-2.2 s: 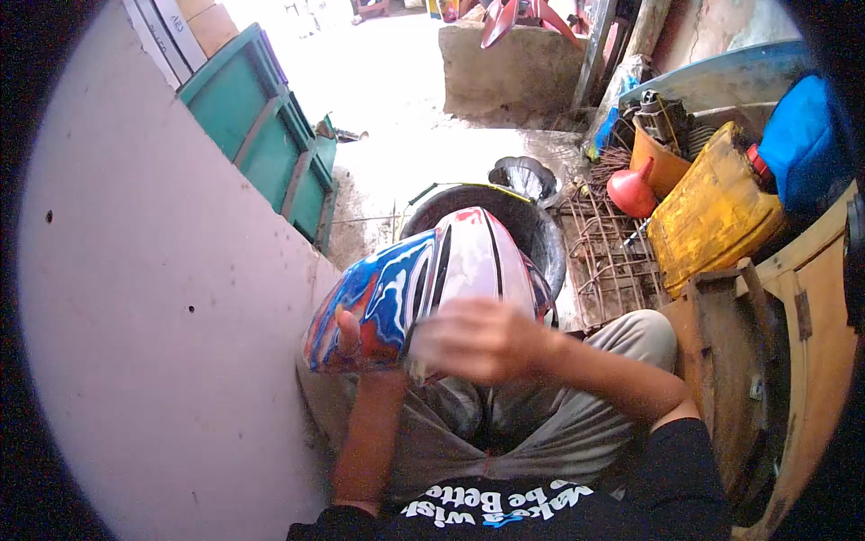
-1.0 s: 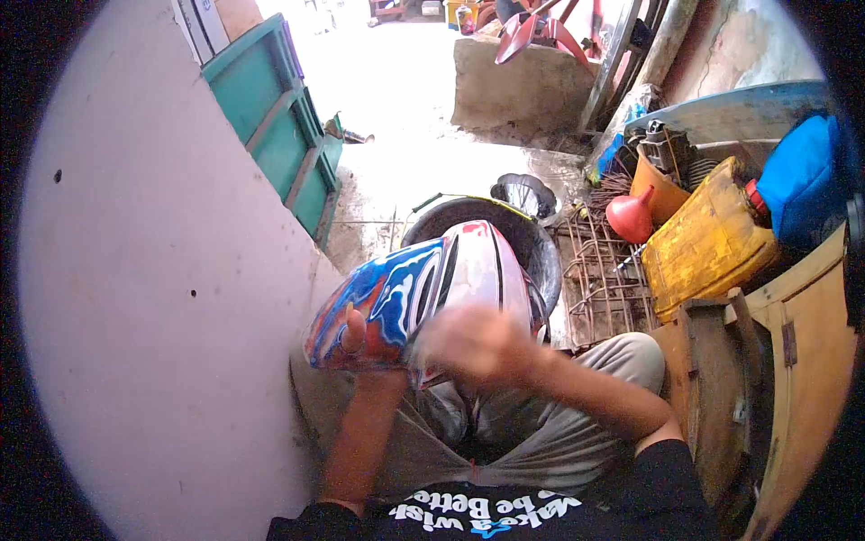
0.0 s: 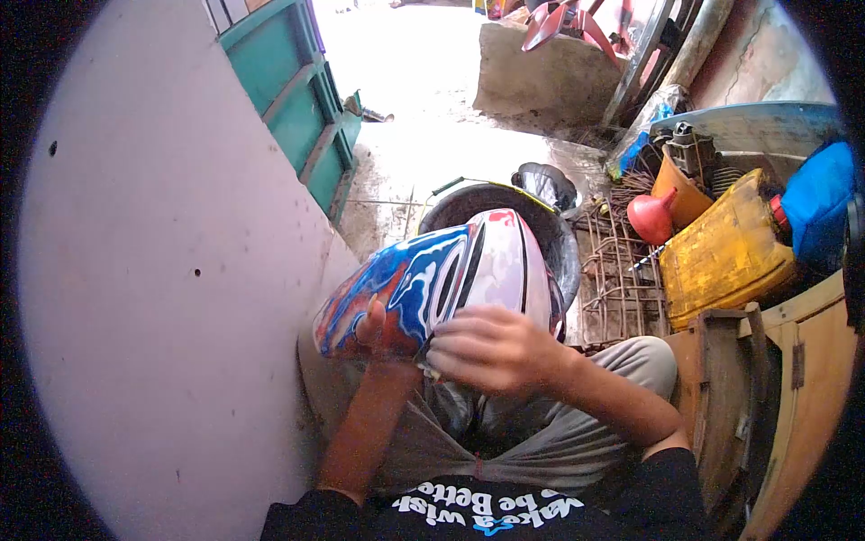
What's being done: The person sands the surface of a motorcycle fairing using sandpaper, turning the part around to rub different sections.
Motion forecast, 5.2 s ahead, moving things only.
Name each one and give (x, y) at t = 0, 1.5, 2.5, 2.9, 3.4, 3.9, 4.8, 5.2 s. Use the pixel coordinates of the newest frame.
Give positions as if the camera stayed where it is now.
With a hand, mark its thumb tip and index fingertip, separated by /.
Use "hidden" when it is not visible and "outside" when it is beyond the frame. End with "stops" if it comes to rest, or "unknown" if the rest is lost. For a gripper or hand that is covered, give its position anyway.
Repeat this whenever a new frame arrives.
small piece of gray sandpaper: (430, 360) (472, 283) (399, 343) (458, 295) (439, 350) (499, 252) (497, 259) (492, 269)
right hand: (456, 366)/(441, 361) (485, 289)/(476, 280) (440, 325)/(419, 319) (478, 299)/(467, 289) (465, 349)/(453, 341) (498, 273)/(491, 263) stops

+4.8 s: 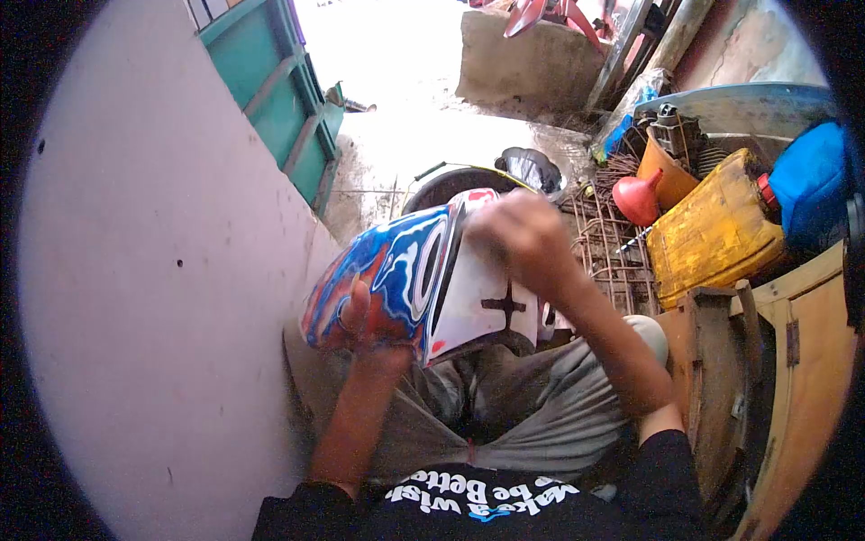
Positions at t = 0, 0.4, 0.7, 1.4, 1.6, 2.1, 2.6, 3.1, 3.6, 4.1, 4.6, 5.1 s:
small piece of gray sandpaper: (478, 239) (474, 249) (481, 241) (426, 320) (488, 226) (418, 337) (473, 254) (459, 255) (419, 329) (489, 227) (412, 351) (475, 253)
right hand: (477, 260)/(468, 249) (478, 257)/(469, 248) (482, 247)/(477, 235) (449, 312)/(441, 303) (488, 229)/(485, 218) (455, 305)/(442, 298) (475, 262)/(469, 247) (467, 268)/(461, 258) (448, 320)/(435, 313) (486, 245)/(478, 231) (442, 349)/(425, 344) (482, 260)/(477, 247)

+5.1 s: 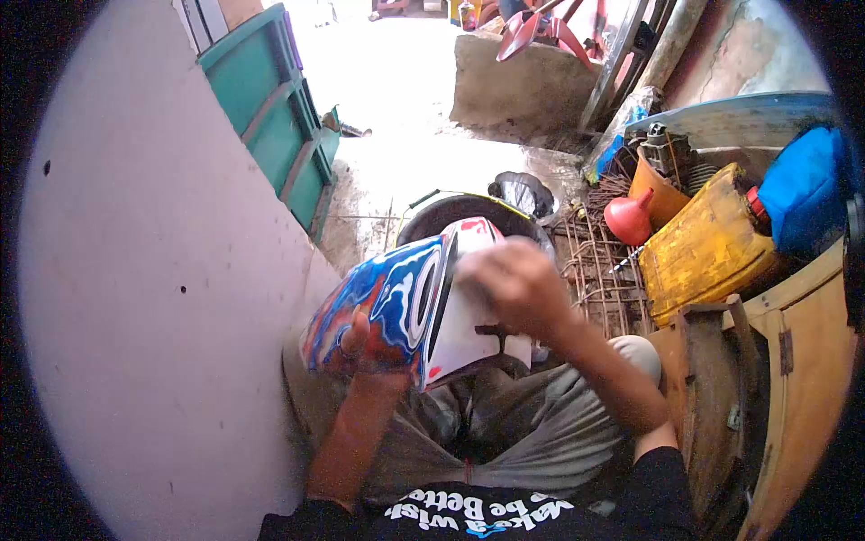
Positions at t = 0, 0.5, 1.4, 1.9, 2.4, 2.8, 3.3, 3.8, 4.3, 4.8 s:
small piece of gray sandpaper: (468, 281) (423, 337) (409, 377) (467, 262) (411, 365) (456, 279) (405, 377) (465, 270) (423, 346) (413, 334)
left hand: (353, 317)/(397, 269) (352, 319)/(398, 274) (358, 312)/(411, 279) (357, 319)/(408, 276) (350, 317)/(409, 273) (356, 316)/(408, 278) (350, 315)/(407, 280) (341, 319)/(404, 274) (354, 315)/(411, 281) (358, 318)/(405, 273)
right hand: (474, 288)/(469, 276) (450, 338)/(439, 328) (436, 376)/(422, 374) (476, 269)/(466, 258) (438, 358)/(423, 352) (465, 288)/(456, 277) (444, 356)/(427, 344) (470, 282)/(459, 269) (449, 337)/(431, 330) (439, 333)/(422, 323)

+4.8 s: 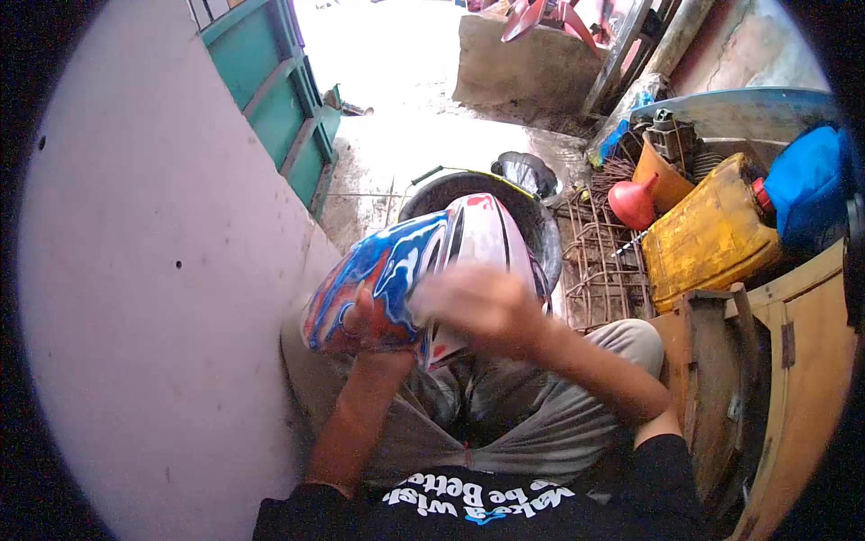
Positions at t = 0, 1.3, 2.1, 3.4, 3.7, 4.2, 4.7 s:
small piece of gray sandpaper: (416, 310) (394, 274) (377, 316) (440, 268) (439, 272) (427, 290) (476, 239)
left hand: (359, 293)/(408, 247) (346, 290)/(404, 249) (337, 283)/(403, 247) (335, 282)/(389, 240) (349, 286)/(398, 240) (350, 283)/(393, 238) (343, 288)/(393, 237)
right hand: (443, 308)/(426, 298) (425, 284)/(406, 266) (413, 314)/(390, 302) (461, 285)/(449, 279) (458, 281)/(448, 276) (448, 293)/(435, 288) (472, 267)/(466, 252)

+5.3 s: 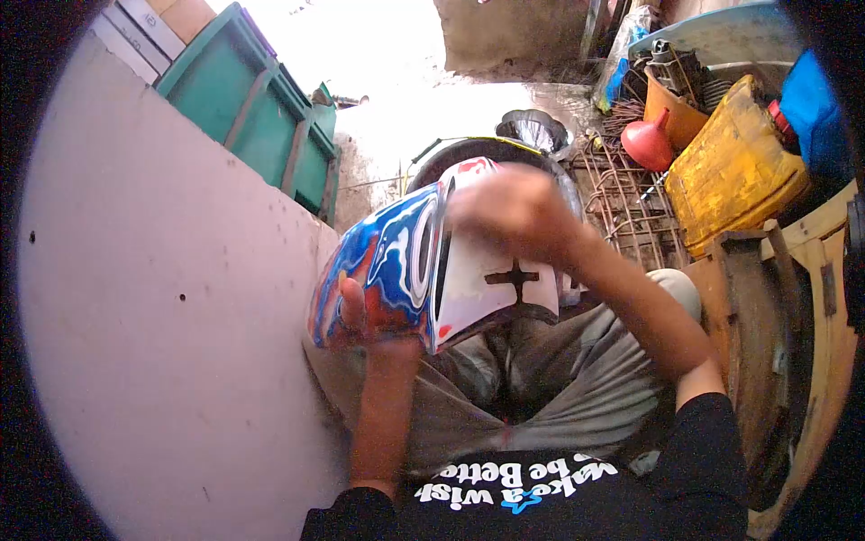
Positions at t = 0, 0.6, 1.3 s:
small piece of gray sandpaper: (459, 220) (452, 224) (482, 200)
right hand: (470, 225)/(462, 220) (467, 233)/(457, 227) (451, 294)/(437, 287)

